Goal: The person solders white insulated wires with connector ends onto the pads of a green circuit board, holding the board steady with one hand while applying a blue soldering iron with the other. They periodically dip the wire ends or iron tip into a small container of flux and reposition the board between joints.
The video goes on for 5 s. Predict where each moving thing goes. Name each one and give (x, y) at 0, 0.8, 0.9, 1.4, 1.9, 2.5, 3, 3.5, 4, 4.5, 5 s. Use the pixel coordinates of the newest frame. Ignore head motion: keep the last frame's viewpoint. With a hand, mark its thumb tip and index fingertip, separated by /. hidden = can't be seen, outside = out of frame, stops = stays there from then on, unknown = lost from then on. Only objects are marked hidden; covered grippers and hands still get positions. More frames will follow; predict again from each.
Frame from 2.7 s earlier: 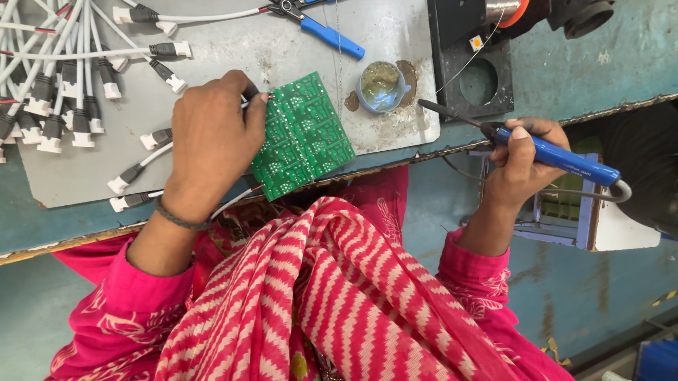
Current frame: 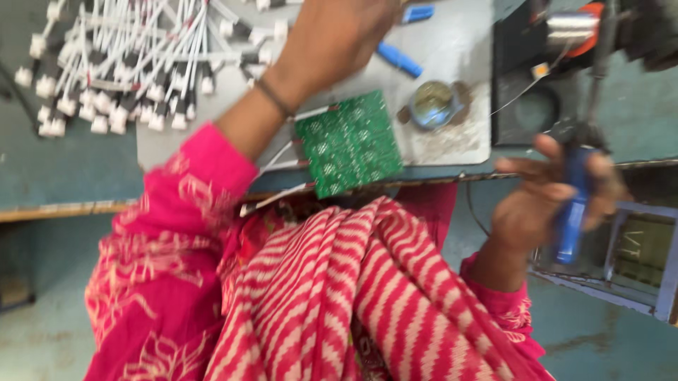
blue soldering iron: (583, 143) (551, 134) (543, 134) (531, 139) (525, 156) (514, 160) (509, 156) (466, 126) (464, 70) (530, 131) (529, 129)
small blue flux container: (434, 105) (434, 105) (434, 105) (434, 105) (434, 105) (434, 105) (434, 105) (434, 105) (432, 100) (459, 141) (457, 142)
white wire with connector: hidden (361, 119) (360, 119) (325, 108) (335, 65) (321, 68) (311, 81) (330, 111) (329, 115) (327, 124) (326, 116)
left hand: (398, 20)/(408, 6) (393, 136)/(416, 122) (392, 139)/(413, 125) (371, 117)/(372, 109) (367, 89)/(363, 84) (351, 93)/(347, 86) (366, 107)/(355, 98) (374, 129)/(375, 117) (375, 130)/(374, 118) (375, 149)/(381, 137) (368, 148)/(382, 136)
right hand: (572, 185)/(595, 157) (458, 159)/(522, 154) (453, 160)/(513, 155) (451, 159)/(510, 156) (447, 170)/(505, 173) (441, 171)/(496, 173) (436, 170)/(493, 166) (405, 150)/(445, 133) (393, 128)/(446, 85) (414, 172)/(504, 145) (414, 175)/(503, 142)

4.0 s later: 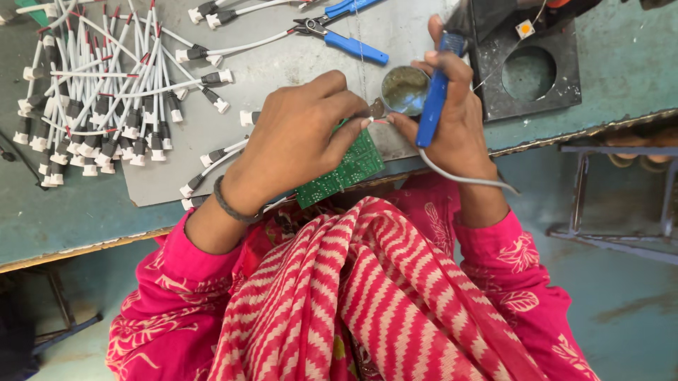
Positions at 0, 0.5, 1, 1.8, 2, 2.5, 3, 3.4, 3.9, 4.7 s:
blue soldering iron: (452, 44) (528, 100) (526, 98) (527, 93) (533, 91) (543, 50) (565, 69) (581, 116) (588, 122) (577, 121)
small blue flux container: (406, 91) (423, 139) (416, 142) (413, 146) (421, 139) (439, 90) (443, 97) stops
white wire with connector: (315, 120) (313, 130) (310, 122) (314, 105) (308, 104) (281, 132) (312, 153) (319, 148) (325, 147) (326, 143)
left hand: (364, 126)/(361, 114) (365, 146)/(369, 133) (358, 146)/(370, 132) (362, 139)/(368, 126) (356, 138)/(368, 123) (325, 131)/(321, 124) (356, 143)/(351, 136) (368, 138)/(363, 130) (378, 137)/(370, 132) (378, 135)/(373, 128)
right hand: (389, 118)/(433, 64) (414, 161)/(499, 121) (413, 164)/(497, 119) (414, 167)/(502, 118) (420, 162)/(508, 117) (444, 112)/(518, 70) (459, 127)/(535, 87) (497, 143)/(553, 129) (540, 145)/(575, 127) (565, 151)/(620, 112)

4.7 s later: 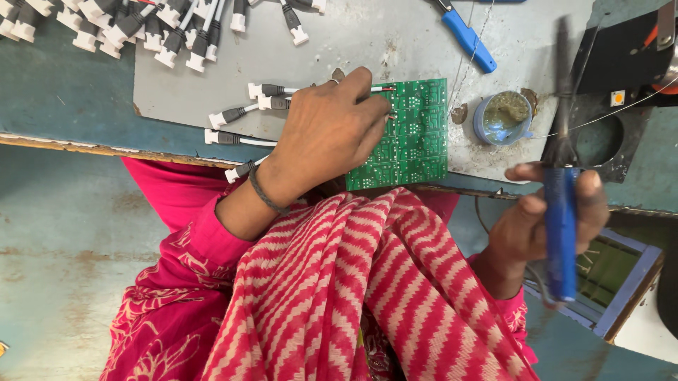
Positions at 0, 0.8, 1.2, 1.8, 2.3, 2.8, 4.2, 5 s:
blue soldering iron: (560, 175) (547, 153) (542, 149) (538, 156) (535, 158) (544, 161) (540, 165) (529, 168)
left hand: (382, 120)/(379, 111) (387, 110)/(383, 104) (390, 109)/(384, 104) (390, 110)/(383, 105) (388, 112)/(383, 105) (389, 113)/(385, 104) (387, 107)/(382, 100) (392, 108)/(384, 105)
right hand: (540, 198)/(597, 180) (563, 144)/(561, 139) (550, 140)/(549, 135) (545, 147)/(540, 141) (541, 148)/(535, 144) (550, 152)/(547, 142) (546, 154)/(541, 148) (534, 157)/(530, 153)

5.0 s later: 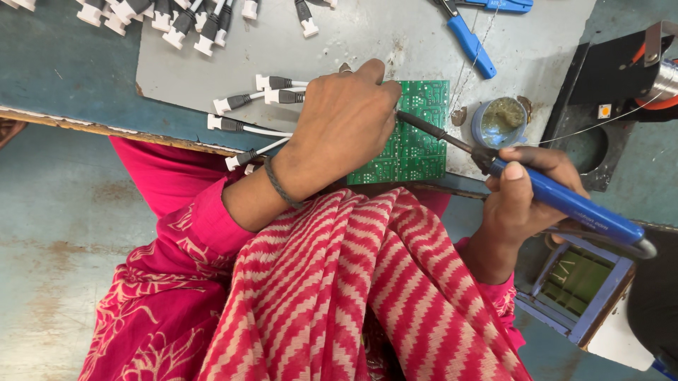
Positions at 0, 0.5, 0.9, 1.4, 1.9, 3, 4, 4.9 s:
blue soldering iron: (514, 175) (526, 177) (515, 176) (521, 175) (509, 174) (533, 182) (566, 225) (580, 211)
white wire with connector: (331, 103) (329, 102) (329, 103) (328, 106) (327, 109) (327, 108) (281, 104) (284, 103)
left hand: (385, 109)/(378, 106) (384, 111)/(377, 105) (385, 110)/(378, 105) (383, 113)/(376, 108) (384, 113)/(377, 108) (384, 113)/(377, 106) (342, 110)/(334, 101) (348, 109)/(338, 98)
right hand: (519, 164)/(515, 160) (534, 169)/(527, 162) (519, 166)/(517, 162) (529, 167)/(529, 161) (514, 164)/(512, 161) (539, 173)/(533, 166) (573, 214)/(576, 211) (586, 199)/(587, 196)

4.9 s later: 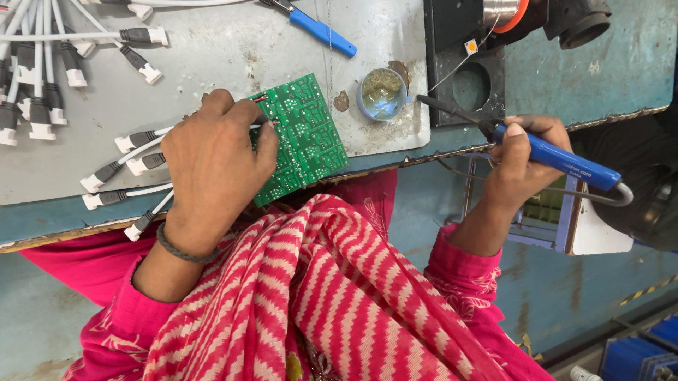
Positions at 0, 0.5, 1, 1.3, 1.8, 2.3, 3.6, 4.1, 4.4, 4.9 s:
blue soldering iron: (517, 141) (530, 136) (549, 142) (526, 147) (442, 135) (452, 133) (534, 135) (531, 151) (516, 122) (476, 129)
white wire with connector: (201, 143) (202, 144) (203, 141) (213, 138) (222, 138) (225, 137) (201, 128) (207, 131) stops
left hand: (268, 126)/(255, 119) (269, 124)/(258, 119) (281, 122)/(267, 118) (293, 112)/(281, 109) (303, 111)/(293, 105) (306, 110)/(296, 104) (280, 80)/(267, 66) unknown
right hand: (518, 127)/(518, 124) (533, 121)/(532, 121) (556, 130)/(566, 125) (537, 139)/(539, 129) (445, 126)/(444, 119) (452, 123)/(451, 115) (550, 133)/(552, 122) (553, 163)/(555, 135) (513, 160)/(536, 122) (396, 153)/(458, 147)

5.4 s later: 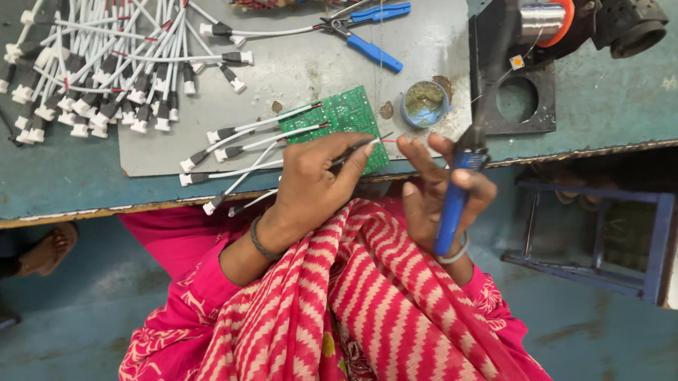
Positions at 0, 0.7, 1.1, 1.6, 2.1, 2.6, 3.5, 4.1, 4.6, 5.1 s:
blue soldering iron: (470, 159) (474, 74) (532, 118) (516, 165) (509, 198) (511, 201) (510, 201) (509, 201) (525, 157) (526, 129)
small blue flux container: (425, 105) (419, 101) (451, 132) (446, 174) (443, 199) (442, 202) (439, 201) (439, 202) (454, 156) (449, 132)
white wire with connector: (334, 159) (326, 153) (308, 147) (309, 153) (344, 191) (346, 190) (347, 192) (349, 191) (346, 190) (338, 186)
left hand: (367, 148)/(367, 138) (357, 149)/(355, 141) (342, 139)/(337, 136) (342, 150)/(338, 148) (381, 194)/(381, 187) (386, 202)/(386, 191) (383, 201)/(384, 192) (384, 200)/(385, 191) (380, 194)/(379, 187) (371, 190)/(367, 181)
right hand: (406, 183)/(455, 172) (397, 120)/(458, 81) (426, 145)/(511, 129) (411, 180)/(500, 180) (405, 208)/(493, 209) (406, 214)/(492, 213) (406, 214)/(490, 211) (405, 215)/(490, 213) (425, 168)/(507, 165) (427, 145)/(508, 131)

